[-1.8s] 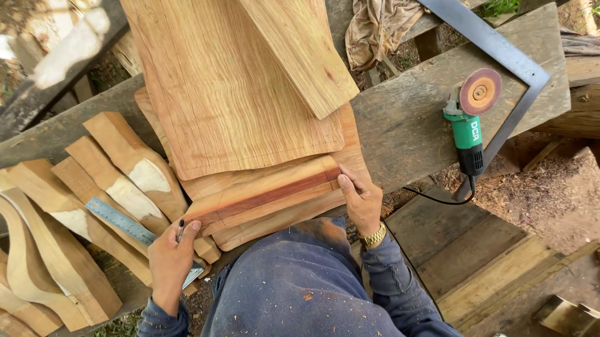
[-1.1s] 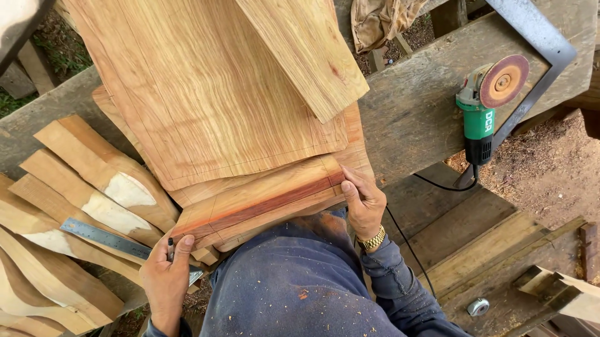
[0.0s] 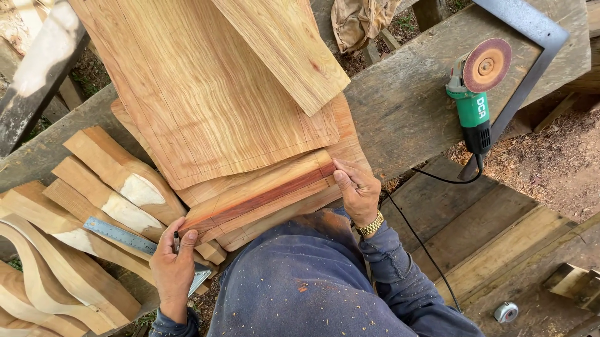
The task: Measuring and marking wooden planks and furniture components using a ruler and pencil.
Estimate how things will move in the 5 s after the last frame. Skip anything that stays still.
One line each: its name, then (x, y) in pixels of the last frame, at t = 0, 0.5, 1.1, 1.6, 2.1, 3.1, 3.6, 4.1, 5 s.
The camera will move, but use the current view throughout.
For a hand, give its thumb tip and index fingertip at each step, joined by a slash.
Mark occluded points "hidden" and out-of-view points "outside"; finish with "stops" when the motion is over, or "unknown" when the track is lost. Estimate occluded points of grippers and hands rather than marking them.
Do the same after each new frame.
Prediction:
reddish-edged wooden plank: (258, 198) (262, 195) (266, 192) (266, 196) (267, 198) (264, 199) (269, 197) (268, 199) (299, 179)
black pencil: (176, 242) (178, 239) (175, 238) (172, 241) (174, 241) (176, 245) (178, 240) (175, 240) (192, 182)
left hand: (194, 232)/(182, 222) (197, 228)/(185, 218) (194, 229)/(183, 217) (194, 232)/(184, 221) (199, 231)/(185, 221) (199, 235)/(186, 223) (202, 230)/(191, 219) (197, 229)/(186, 220) (207, 231)/(188, 215)
right hand: (336, 171)/(336, 161) (329, 182)/(339, 159) (330, 188)/(349, 152) (331, 190)/(341, 160) (329, 188)/(343, 159) (328, 191)/(337, 157) (333, 186)/(341, 155) (335, 194)/(344, 158) (409, 166)/(405, 145)

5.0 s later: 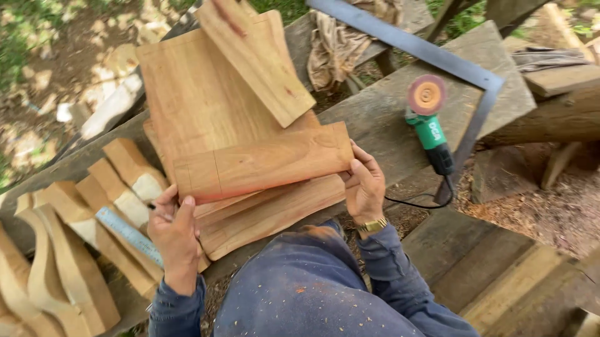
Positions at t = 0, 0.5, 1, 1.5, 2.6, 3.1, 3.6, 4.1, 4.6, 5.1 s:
reddish-edged wooden plank: (262, 164) (284, 131) (285, 130) (283, 131) (282, 130) (281, 126) (278, 130) (279, 131) (278, 118) (259, 102)
black pencil: (191, 180) (203, 156) (203, 161) (201, 165) (202, 163) (199, 159) (202, 165) (224, 169) (206, 167) (192, 154)
left hand: (185, 198)/(176, 187) (224, 151)/(221, 157) (214, 152)/(219, 165) (212, 156)/(218, 165) (212, 158)/(218, 164) (211, 155)/(215, 165) (213, 157)/(217, 167) (244, 183)/(208, 140) (227, 170)/(212, 146) (212, 147)/(206, 151)
right hand: (357, 161)/(353, 145) (380, 129)/(381, 115) (424, 155)/(455, 146) (421, 151)/(454, 146) (418, 147)/(451, 140) (417, 143)/(450, 137) (417, 147)/(449, 137) (417, 145)/(449, 137) (419, 147)/(452, 140) (418, 148)/(449, 144)

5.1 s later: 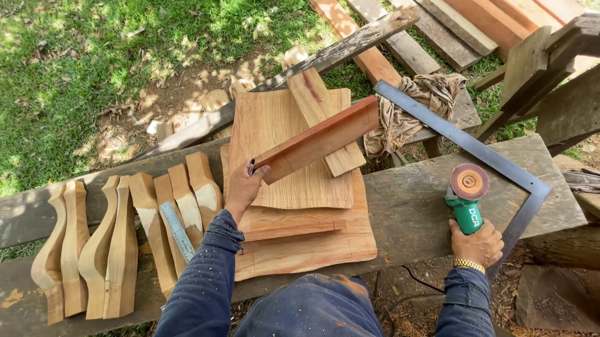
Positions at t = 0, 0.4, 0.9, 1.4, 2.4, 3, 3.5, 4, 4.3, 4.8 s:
reddish-edged wooden plank: (316, 141) (314, 150) (315, 155) (314, 159) (313, 143) (301, 170) (302, 194) (271, 208) (263, 211) (263, 212)
black pencil: (251, 168) (250, 172) (249, 174) (247, 174) (247, 171) (224, 182) (230, 181) (198, 208) (194, 219) (196, 224)
left hand: (269, 166)/(262, 169) (268, 173)/(261, 172) (267, 176)/(262, 166) (262, 178)/(260, 165) (264, 170)/(262, 171) (243, 183)/(245, 184) (244, 183)/(241, 181) (215, 216)/(209, 208) (210, 222)/(206, 211) (210, 226)/(207, 215)
right hand: (451, 222)/(483, 226) (449, 222)/(483, 222) (451, 225)/(484, 225) (450, 225)/(483, 225) (452, 228)/(486, 231) (402, 206)/(414, 193) (367, 194)/(363, 188) (335, 206)/(336, 200) (326, 208)/(327, 199) (326, 209)/(325, 195)

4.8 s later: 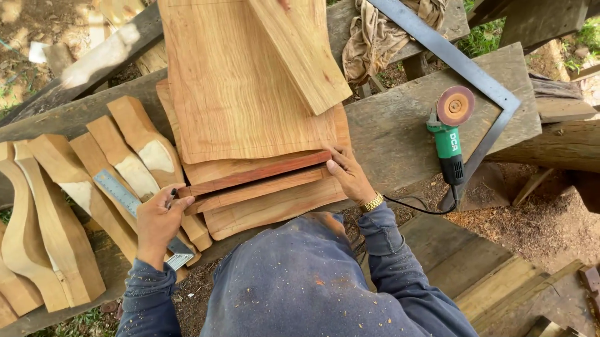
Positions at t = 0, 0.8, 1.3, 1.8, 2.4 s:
black pencil: (171, 198) (166, 196) (175, 203) (182, 207) (188, 209)
left hand: (190, 198)/(181, 185) (190, 198)/(185, 186) (201, 204)/(186, 183) (198, 210)/(182, 181) (198, 211)/(184, 181)
right hand: (330, 162)/(324, 144) (333, 161)/(326, 147) (333, 159)/(327, 145) (331, 168)/(335, 149) (333, 168)/(336, 150)

